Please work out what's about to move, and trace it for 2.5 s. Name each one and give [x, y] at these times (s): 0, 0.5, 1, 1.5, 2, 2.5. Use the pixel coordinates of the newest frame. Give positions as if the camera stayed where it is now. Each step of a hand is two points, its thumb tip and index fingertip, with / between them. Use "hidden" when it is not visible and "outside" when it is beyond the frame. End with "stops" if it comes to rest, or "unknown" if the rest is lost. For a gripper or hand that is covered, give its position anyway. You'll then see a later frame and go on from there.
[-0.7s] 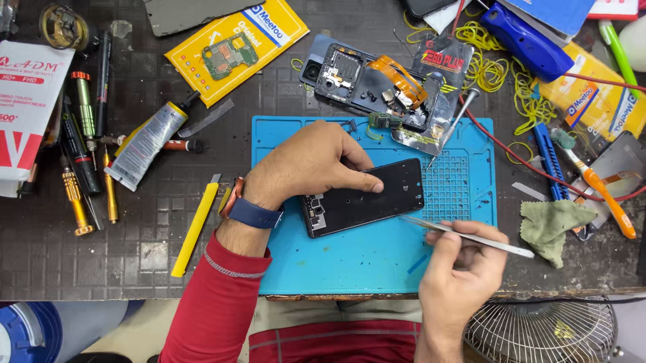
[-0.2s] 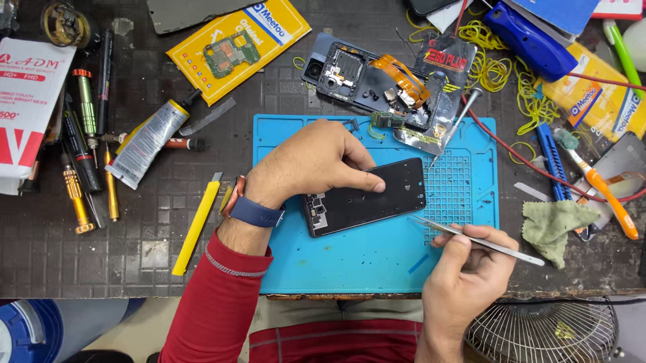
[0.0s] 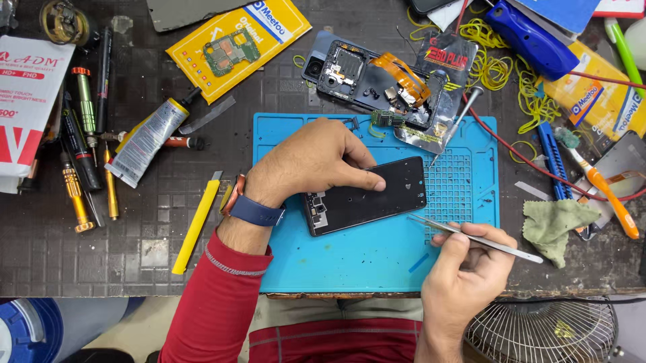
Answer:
silver metal tweezers: [475, 238] [476, 240] [438, 237] [427, 239] [407, 241] [381, 245]
right hand: [459, 232]/[471, 228] [458, 234]/[469, 229] [426, 233]/[433, 228] [414, 237]/[419, 230] [388, 241]/[391, 233] [366, 249]/[370, 240]

